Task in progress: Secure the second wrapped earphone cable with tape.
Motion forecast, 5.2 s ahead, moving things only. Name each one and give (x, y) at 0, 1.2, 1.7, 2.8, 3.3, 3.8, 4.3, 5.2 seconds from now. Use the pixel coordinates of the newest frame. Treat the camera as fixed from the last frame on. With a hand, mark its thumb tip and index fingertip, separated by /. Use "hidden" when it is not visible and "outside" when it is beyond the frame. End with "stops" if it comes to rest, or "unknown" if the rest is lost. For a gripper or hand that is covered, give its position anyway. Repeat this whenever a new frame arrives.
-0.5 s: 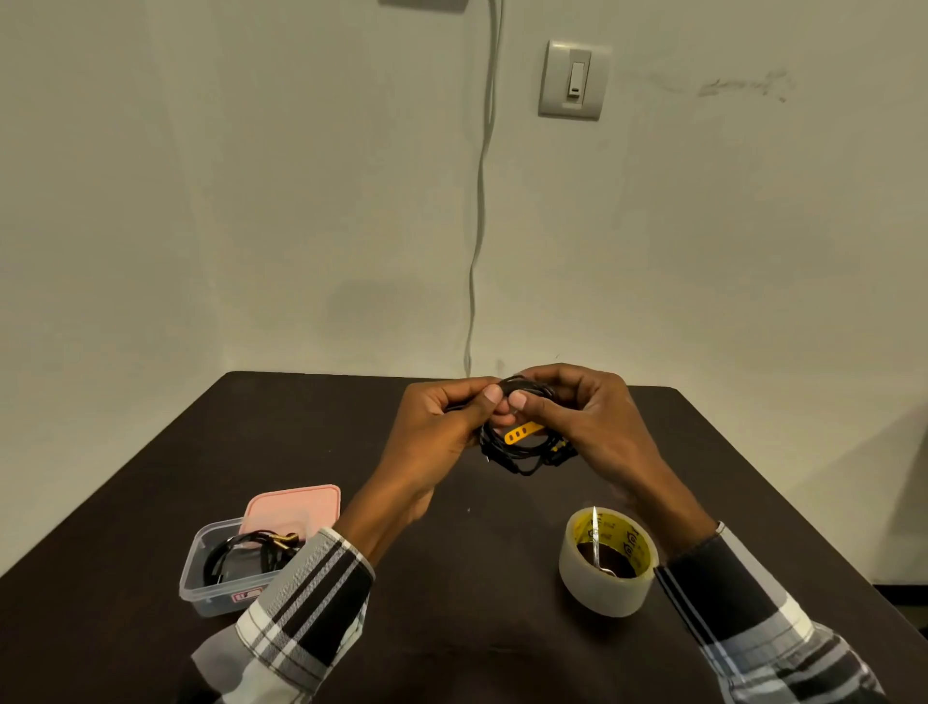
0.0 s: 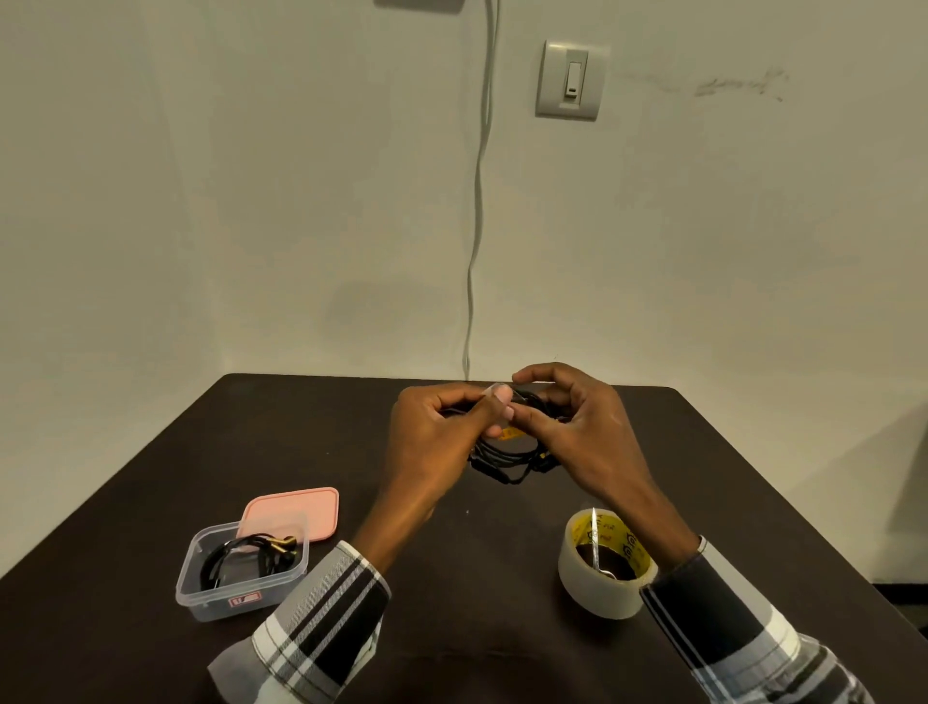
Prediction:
coiled black earphone cable with orange strap: (510, 437) (502, 444) (498, 446) (500, 446) (506, 450) (504, 451) (499, 444) (333, 476)
left hand: (505, 385)/(511, 403) (488, 383)/(494, 425) (490, 391)/(486, 433) (489, 414)/(493, 418) (497, 418)/(508, 447) (498, 406)/(496, 445) (476, 410)/(484, 419) (305, 462)/(308, 452)
right hand: (505, 403)/(513, 378) (512, 417)/(510, 394) (515, 412)/(512, 396) (508, 419)/(501, 408) (515, 428)/(504, 415) (507, 425)/(497, 417) (523, 440)/(519, 423) (371, 457)/(375, 449)

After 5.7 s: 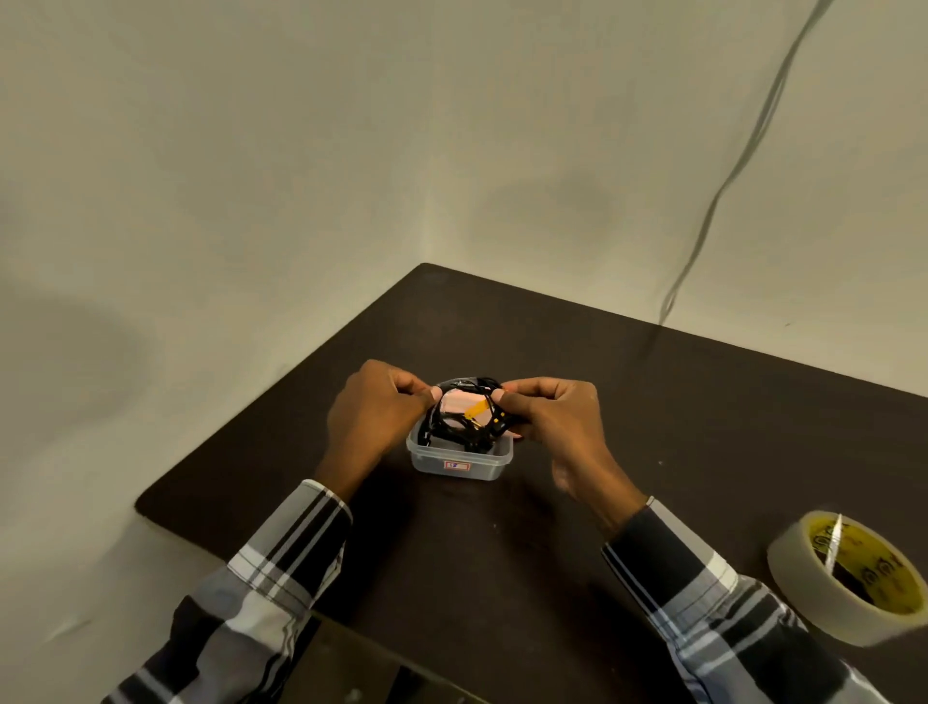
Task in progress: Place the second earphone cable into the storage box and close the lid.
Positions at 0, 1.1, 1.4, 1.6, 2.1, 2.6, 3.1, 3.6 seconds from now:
coiled black earphone cable with orange strap: (467, 412) (471, 435) (477, 435) (477, 435) (477, 435) (477, 435) hidden hidden
pink plastic box lid: (467, 405) (467, 405) (467, 405) (467, 405) (482, 392) (477, 379) (475, 420) (480, 422)
left hand: (437, 384)/(436, 396) (448, 412)/(442, 414) (446, 392)/(446, 396) (437, 367)/(434, 383) (434, 376)/(446, 377) (429, 368)/(426, 352) (435, 414)/(430, 397) (442, 414)/(435, 385)
right hand: (497, 397)/(499, 395) (492, 414)/(499, 415) (520, 386)/(521, 395) (536, 394)/(538, 407) (529, 395)/(525, 401) (524, 381)/(523, 383) (524, 418)/(522, 406) (532, 423)/(528, 410)

